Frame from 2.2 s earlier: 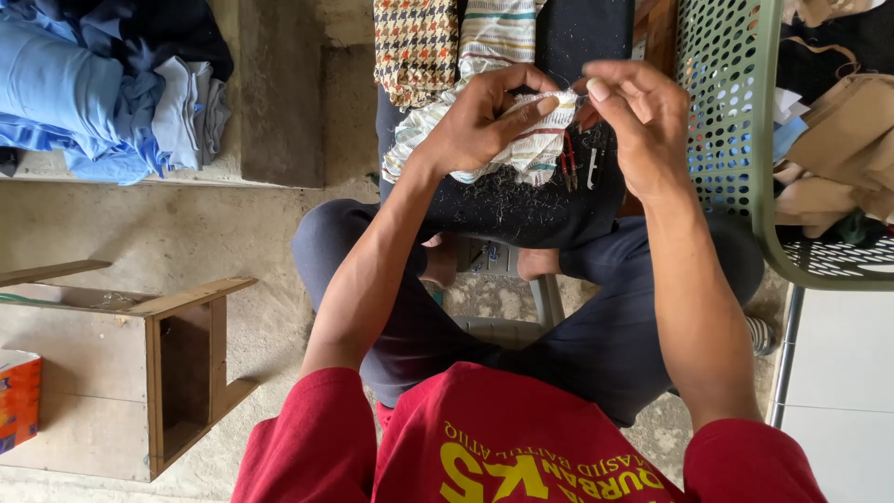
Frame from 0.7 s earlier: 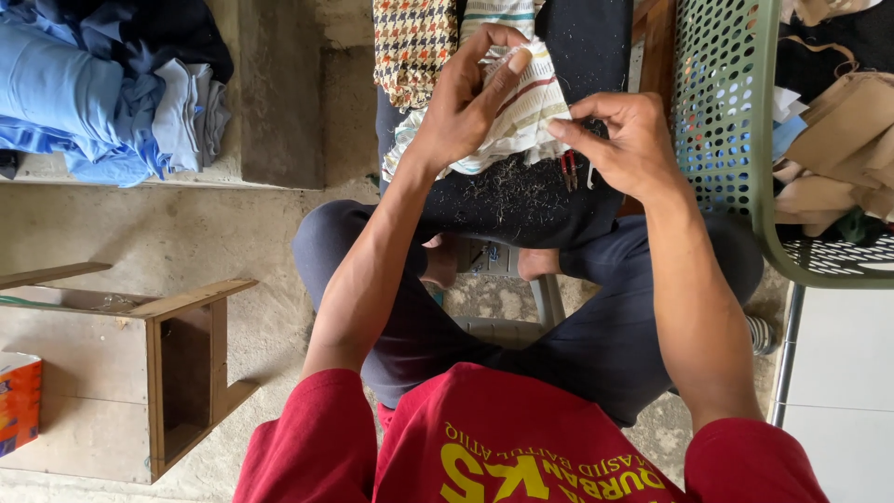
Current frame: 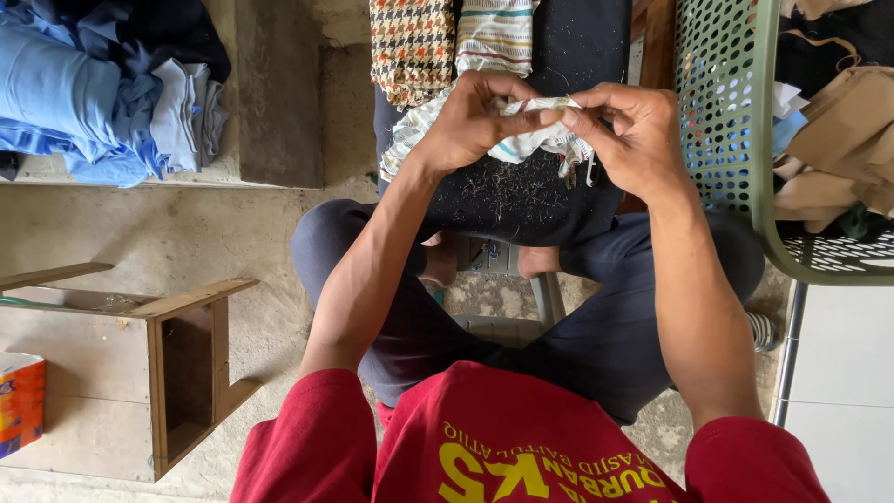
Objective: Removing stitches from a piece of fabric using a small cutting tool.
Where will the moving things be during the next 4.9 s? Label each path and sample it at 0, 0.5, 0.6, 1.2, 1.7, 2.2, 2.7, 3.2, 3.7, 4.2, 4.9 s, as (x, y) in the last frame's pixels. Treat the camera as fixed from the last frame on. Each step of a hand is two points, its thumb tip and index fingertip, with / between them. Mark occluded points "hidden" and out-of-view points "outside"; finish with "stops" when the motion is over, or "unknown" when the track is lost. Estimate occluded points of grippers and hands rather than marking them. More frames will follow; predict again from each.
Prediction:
white striped fabric piece: (545, 129) (541, 127) (542, 126) (542, 130) (526, 123) (531, 113) (535, 111) (516, 105) (521, 114) (520, 115) (510, 113)
left hand: (554, 121)/(543, 122) (554, 117)/(548, 105) (559, 124)/(551, 119) (554, 109)/(540, 130) (543, 100)/(536, 113) (527, 74)/(524, 91) (553, 117)/(512, 44) (544, 121)/(518, 87) (553, 116)/(553, 99) (543, 104)/(477, 115) (535, 101)/(530, 96)
right hand: (564, 115)/(568, 106) (560, 108)/(564, 101) (559, 105)/(560, 102) (570, 93)/(568, 99) (556, 118)/(553, 96) (571, 96)/(570, 95) (577, 81)/(576, 87) (538, 139)/(538, 97) (550, 104)/(548, 113) (594, 115)/(613, 135) (611, 160)/(615, 163)

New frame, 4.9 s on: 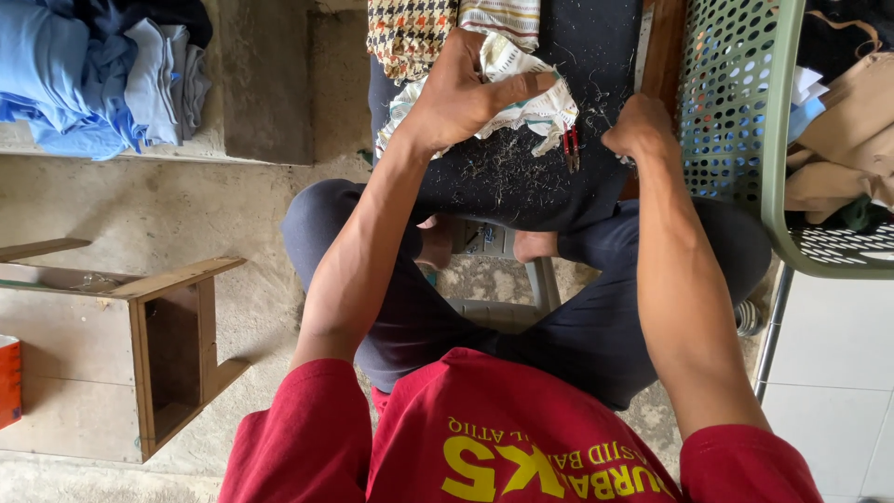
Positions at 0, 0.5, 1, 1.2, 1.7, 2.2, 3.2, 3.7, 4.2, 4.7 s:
white striped fabric piece: (528, 89) (527, 87) (528, 83) (535, 91) (543, 111) (544, 113) stops
silver metal thread snips: (623, 154) (671, 113) hidden hidden (555, 55) (555, 59) (555, 58) (582, 63) (601, 49) (589, 43)
left hand: (557, 77)/(550, 71) (555, 71)/(506, 83) (556, 73)/(532, 97) (560, 78)/(565, 78) (568, 98)/(571, 95) (569, 101)/(573, 97) (571, 105)/(575, 101) (571, 120)/(586, 109) (576, 114)/(580, 109) (568, 107)/(571, 101)
right hand: (617, 143)/(622, 146) (654, 147)/(691, 119) (623, 85)/(599, 85) (599, 94)/(591, 124) (614, 105)/(605, 150) (613, 101)/(609, 154) (614, 99)/(615, 156) (573, 114)/(599, 149) (596, 96)/(627, 152) (657, 107)/(613, 110)

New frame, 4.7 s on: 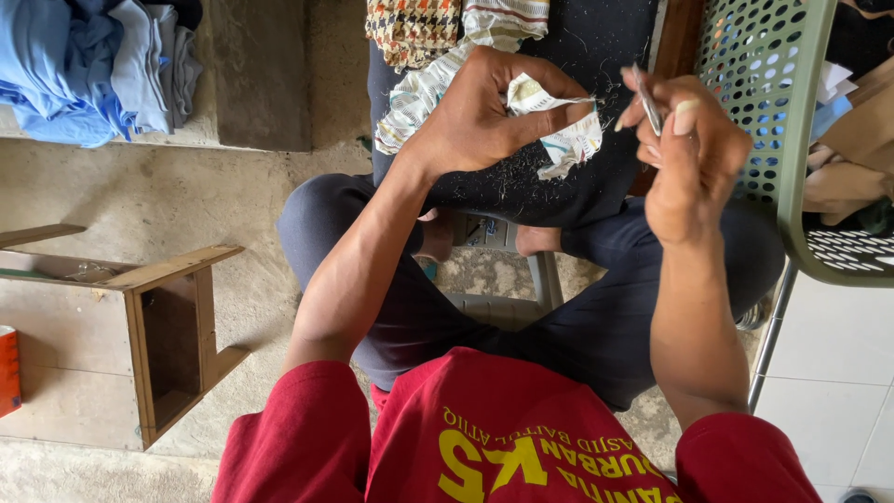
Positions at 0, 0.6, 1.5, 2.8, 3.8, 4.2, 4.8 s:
white striped fabric piece: (559, 123) (560, 129) (560, 131) (568, 115) (568, 119) (570, 118) (557, 86)
silver metal thread snips: (648, 103) (618, 123) (613, 123) (679, 111) (678, 110) (718, 88) (806, 68)
left hand: (584, 112)/(586, 104) (586, 120)/(590, 111) (589, 127)/(593, 117) (570, 71)/(530, 114) (599, 115)/(600, 106) (590, 96)/(581, 91) (563, 49)/(558, 47)
right hand: (681, 114)/(630, 112) (627, 116)/(617, 151) (619, 113)/(620, 155) (615, 115)/(620, 116) (615, 98)/(613, 109) (656, 77)/(646, 92) (746, 56)/(729, 63)

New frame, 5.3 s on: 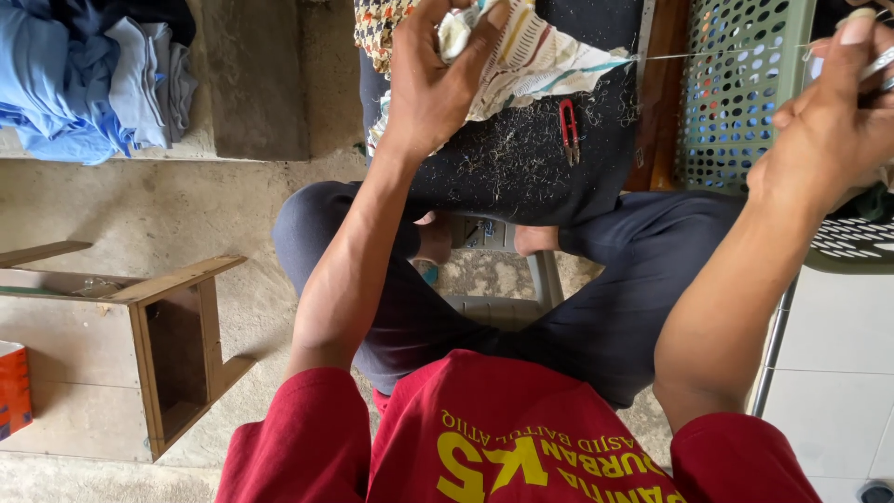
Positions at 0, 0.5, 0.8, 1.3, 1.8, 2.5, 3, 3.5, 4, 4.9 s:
white striped fabric piece: (525, 59) (528, 61) (509, 94) (534, 130) (541, 131) (545, 130) (534, 115) (533, 104) (545, 114) (542, 111)
silver metal thread snips: (874, 67) (881, 66) (842, 52) (835, 42) (641, 114) (672, 94) (713, 78) (754, 65) (659, 96) (734, 64)
left hand: (495, 23)/(493, 17) (491, 14)/outside (483, 19)/outside (563, 129)/(559, 123) (572, 129)/(577, 140) (573, 124)/(568, 119) (559, 97)/(560, 95) (563, 83)/(548, 89) (572, 95)/(560, 98) (564, 88)/(563, 85)
right hand: (864, 29)/(837, 35) (870, 29)/(850, 39) (812, 32)/(791, 37) (779, 29)/(770, 52) (569, 139)/(577, 110) (614, 94)/(615, 124) (654, 74)/(650, 100) (704, 55)/(759, 26) (593, 83)/(590, 88) (697, 58)/(696, 50)

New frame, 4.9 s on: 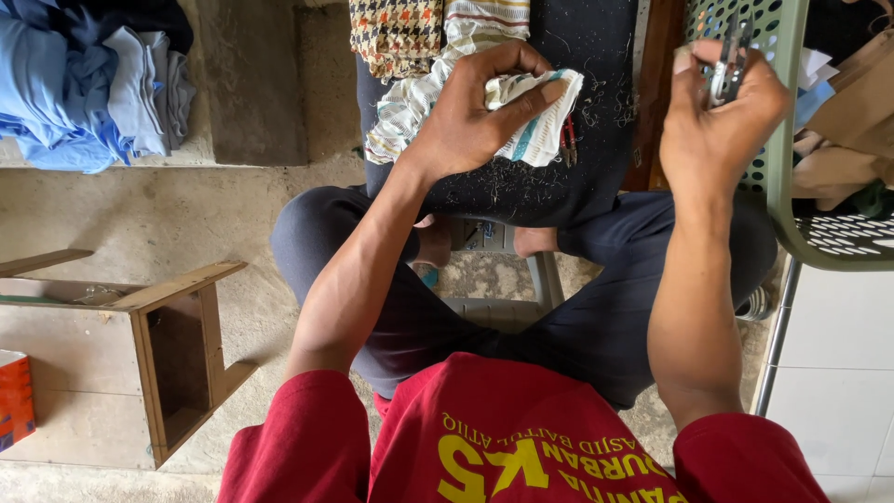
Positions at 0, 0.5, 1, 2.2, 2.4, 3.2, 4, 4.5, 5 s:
white striped fabric piece: (536, 115) (537, 117) (536, 117) (557, 135) (562, 140) (574, 106) (562, 135) (554, 145) (544, 133)
silver metal thread snips: (728, 64) (628, 106) (654, 94) (691, 109) (718, 120) (751, 70) (725, 126) (714, 128) (660, 131)
left hand: (557, 91)/(556, 88) (563, 92)/(560, 96) (560, 93)/(557, 91) (587, 117)/(566, 107) (604, 143)/(594, 120) (579, 77)/(591, 95) (605, 139)/(599, 156) (601, 142)/(598, 140) (592, 122)/(591, 109)
right hand: (691, 59)/(689, 51) (563, 105)/(569, 107) (593, 95)/(583, 112) (614, 111)/(618, 141) (627, 121)/(632, 147) (636, 71)/(640, 89) (627, 116)/(636, 126) (638, 121)/(631, 142) (646, 129)/(644, 104)

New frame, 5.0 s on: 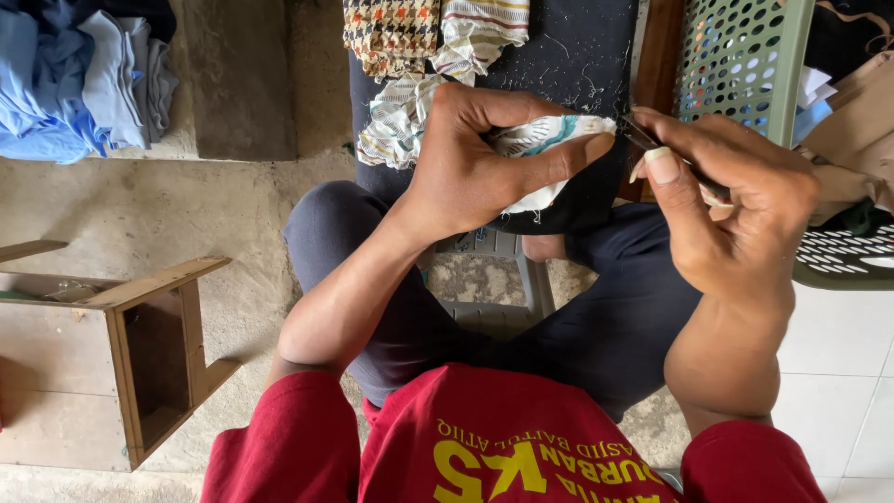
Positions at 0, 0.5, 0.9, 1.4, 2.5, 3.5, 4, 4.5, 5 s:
white striped fabric piece: (548, 154) (557, 161) (553, 161) (553, 163) (556, 164) (561, 170) stops
silver metal thread snips: (665, 154) (650, 159) (643, 155) (641, 154) (643, 157) (642, 162) stops
left hand: (599, 145)/(597, 131) (608, 158)/(612, 151) (609, 158)/(607, 155) (609, 158)/(611, 155) (605, 160)/(607, 157) (615, 171)/(623, 178) (614, 177)/(620, 176) stops
right hand: (651, 152)/(650, 124) (654, 168)/(646, 144) (651, 162)/(639, 145) (647, 156)/(636, 148) (645, 165)/(642, 145) (640, 164)/(635, 167) (644, 170)/(634, 158) (637, 168)/(633, 163) (642, 170)/(635, 170)

